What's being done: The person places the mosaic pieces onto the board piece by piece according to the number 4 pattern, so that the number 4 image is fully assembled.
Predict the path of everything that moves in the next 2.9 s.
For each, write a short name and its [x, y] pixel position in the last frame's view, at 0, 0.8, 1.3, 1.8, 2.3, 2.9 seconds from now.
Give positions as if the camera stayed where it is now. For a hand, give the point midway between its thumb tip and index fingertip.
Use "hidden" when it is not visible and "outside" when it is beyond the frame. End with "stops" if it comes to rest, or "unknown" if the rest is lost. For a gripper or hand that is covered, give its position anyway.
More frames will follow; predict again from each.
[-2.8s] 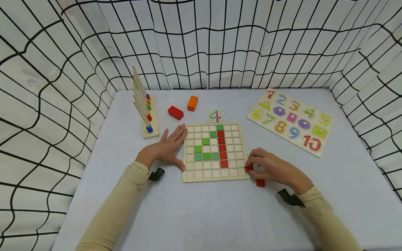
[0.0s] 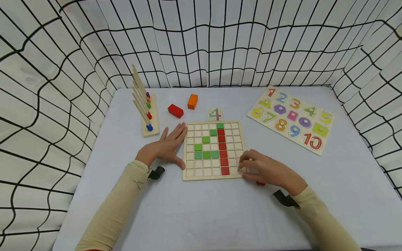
red square mosaic tile: [260, 183] [260, 183] [261, 181] [261, 180] [258, 174] hidden
right hand: [234, 173] [248, 184] [251, 185] [251, 184] [248, 178] unknown

